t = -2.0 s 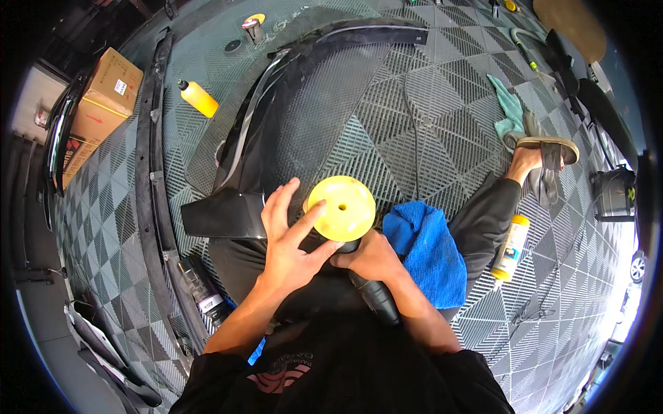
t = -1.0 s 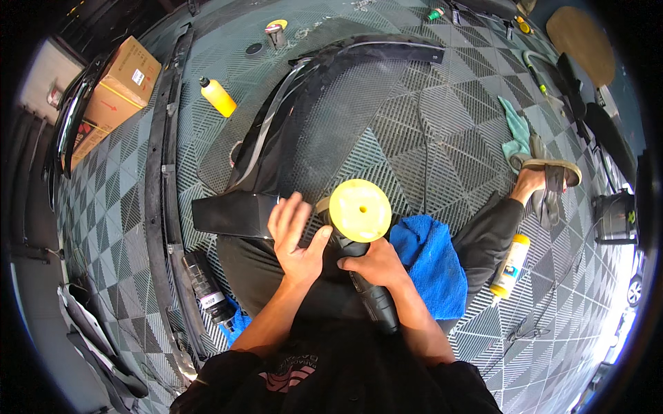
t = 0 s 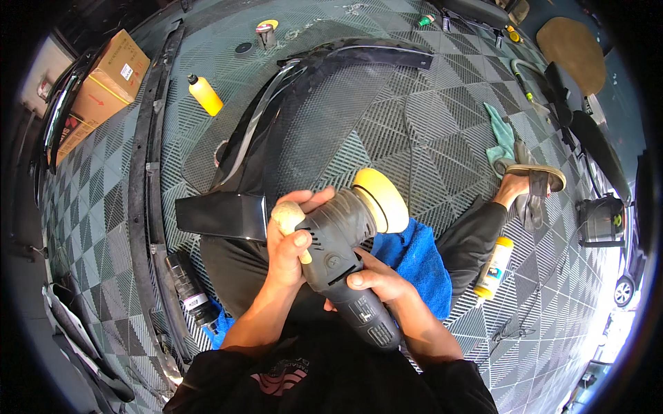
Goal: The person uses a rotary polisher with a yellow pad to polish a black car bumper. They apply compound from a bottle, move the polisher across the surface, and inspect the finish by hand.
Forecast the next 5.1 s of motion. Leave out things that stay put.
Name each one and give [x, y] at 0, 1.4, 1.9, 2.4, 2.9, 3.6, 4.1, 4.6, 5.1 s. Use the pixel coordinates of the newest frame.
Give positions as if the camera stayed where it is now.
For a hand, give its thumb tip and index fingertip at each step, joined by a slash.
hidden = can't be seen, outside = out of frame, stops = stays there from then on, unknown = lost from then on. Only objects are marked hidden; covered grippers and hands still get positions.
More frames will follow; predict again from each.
rotary polisher with yellow pad: [337, 259] [426, 206] [396, 203] [406, 219] [362, 221] [183, 209] [251, 209] [311, 95] [334, 47]
glossy black bumper panel: [247, 143] [247, 143] [266, 162] [259, 156] [263, 168] [265, 127] [253, 153] [269, 170] [266, 162]
left hand: [306, 235]/[307, 191] [323, 245]/[334, 236] [180, 213]/[198, 207] [164, 221]/[182, 185] [173, 221]/[185, 188] [183, 231]/[196, 190] [178, 229]/[193, 193] stops
right hand: [349, 281]/[324, 261] [421, 262]/[403, 200] [418, 249]/[375, 217] [404, 267]/[386, 214] [349, 272]/[362, 213] [186, 232]/[173, 174] [264, 245]/[249, 165] [307, 118]/[313, 72] [327, 51]/[330, 39]

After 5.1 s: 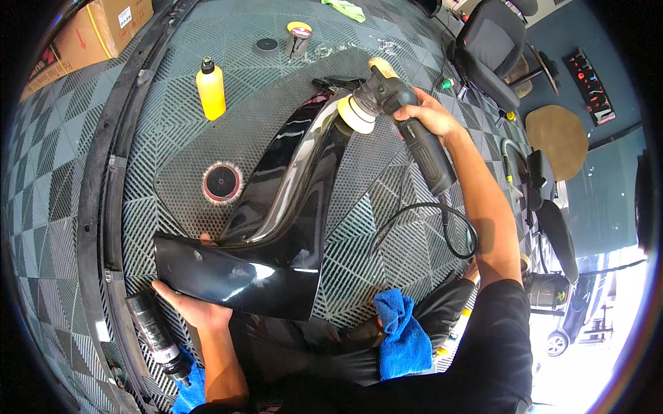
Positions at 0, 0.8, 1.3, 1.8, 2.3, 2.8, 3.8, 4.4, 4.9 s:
rotary polisher with yellow pad: [402, 109] [393, 167] [382, 248] [379, 293] [353, 321] [317, 339] [188, 288] [184, 294] [182, 302]
glossy black bumper panel: [285, 217] [279, 225] [271, 216] [277, 216] [283, 217] [276, 213] [301, 167] [307, 164] [307, 161]
left hand: [155, 280]/[176, 238] [153, 281]/[178, 238] [152, 274]/[179, 227] [149, 277]/[176, 226] [151, 275]/[182, 225] [155, 272]/[183, 225] [160, 269]/[178, 227] [160, 268]/[180, 224] [161, 262]/[175, 227]
right hand: [398, 113]/[396, 93] [400, 198]/[392, 135] [385, 288]/[386, 205] [374, 338]/[383, 271] [351, 369]/[369, 300] [317, 380]/[341, 317] [178, 324]/[190, 241] [183, 329]/[182, 245] [190, 341]/[175, 254]

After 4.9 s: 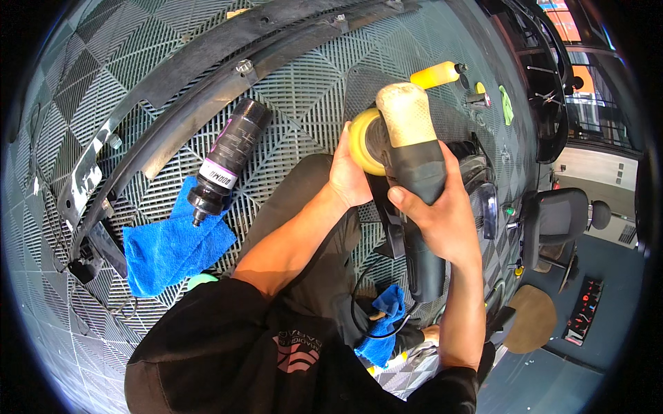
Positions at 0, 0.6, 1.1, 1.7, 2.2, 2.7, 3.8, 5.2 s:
rotary polisher with yellow pad: [411, 168] [403, 166] [425, 170] [405, 158] [428, 170] [416, 155] [419, 204] [392, 196]
glossy black bumper panel: [469, 176] [466, 174] [395, 207] [388, 215] [396, 211] [389, 203] [460, 179] [452, 175]
right hand: [389, 194]/[432, 143] [383, 193]/[423, 143] [405, 190]/[438, 147] [385, 182]/[420, 134] [413, 190]/[433, 149] [400, 179]/[420, 137] [402, 234]/[431, 187] [371, 233]/[430, 168]

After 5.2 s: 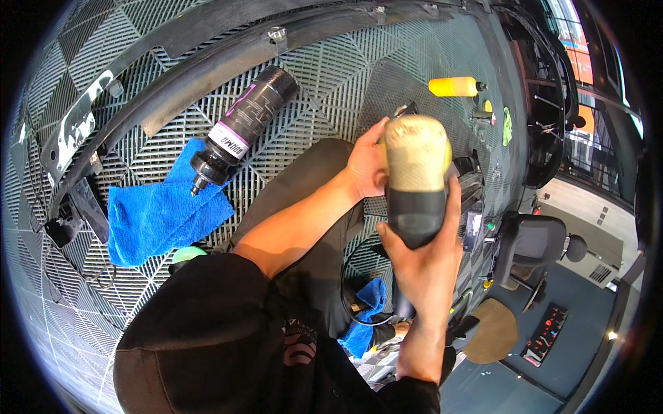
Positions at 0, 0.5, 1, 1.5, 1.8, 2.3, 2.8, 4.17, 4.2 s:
rotary polisher with yellow pad: [416, 197] [409, 216] [404, 275] [389, 275] [394, 299] [412, 313] [393, 303] [486, 230] [485, 228]
glossy black bumper panel: [465, 186] [462, 185] [429, 184] [438, 197] [440, 196] [445, 204] [434, 211] [423, 206] [421, 204]
left hand: [384, 116]/[424, 126] [390, 119]/[428, 143] [358, 107]/[417, 118] [385, 99]/[425, 125] [417, 102]/[436, 111] [418, 114]/[446, 131] [383, 130]/[422, 144] [381, 149]/[402, 138] [380, 149]/[401, 137]
right hand: [389, 229]/[456, 178] [373, 246]/[451, 203] [363, 299]/[431, 279] [348, 304]/[421, 281] [357, 324]/[422, 310] [383, 345]/[432, 311] [371, 341]/[414, 297] [492, 232]/[480, 231] [493, 230]/[481, 229]

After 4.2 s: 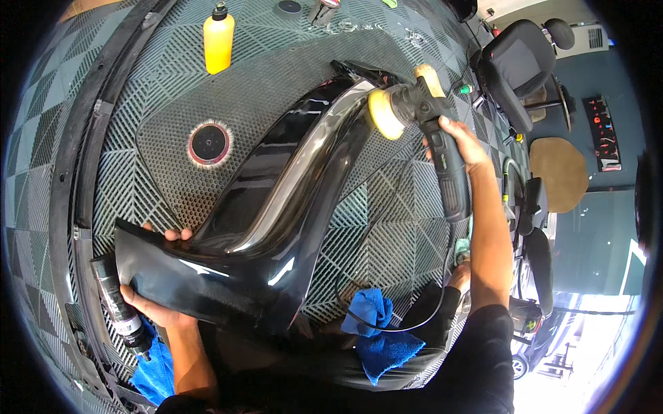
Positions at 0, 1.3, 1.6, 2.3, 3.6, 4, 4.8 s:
rotary polisher with yellow pad: [430, 121] [422, 86] [421, 95] [419, 106] [343, 249] [386, 180] [345, 291]
glossy black bumper panel: [269, 225] [272, 221] [271, 221] [267, 221] [237, 244] [256, 244] [248, 240]
left hand: [122, 292]/[150, 223] [124, 292]/[150, 221] [124, 290]/[152, 221] [123, 286]/[152, 221] [121, 276]/[155, 221] [122, 274]/[155, 219] [122, 268]/[155, 218]
right hand: [439, 116]/[429, 126] [421, 74]/[422, 90] [419, 86]/[416, 93] [418, 104]/[416, 103] [359, 294]/[356, 224] [385, 217]/[385, 168] [356, 333]/[363, 267]

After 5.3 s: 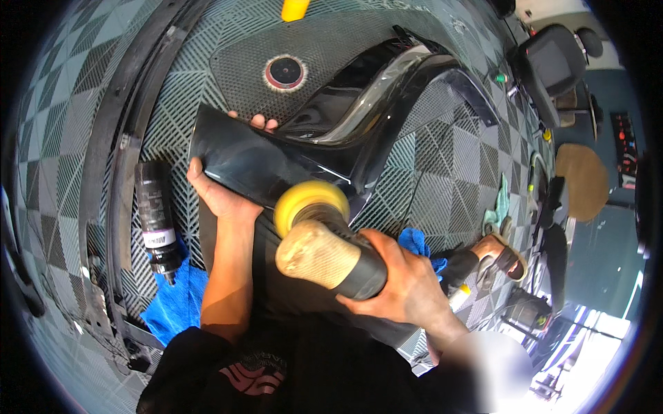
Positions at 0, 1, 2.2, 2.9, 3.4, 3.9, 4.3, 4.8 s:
rotary polisher with yellow pad: [331, 255] [313, 231] [311, 239] [299, 224] [298, 223] [309, 230] [289, 242] [313, 235]
right hand: [347, 295]/[367, 232] [318, 293]/[364, 219] [316, 298]/[362, 225] [302, 286]/[353, 213] [298, 286]/[351, 215] [307, 288]/[360, 223] [293, 302]/[339, 230] [309, 298]/[361, 227]

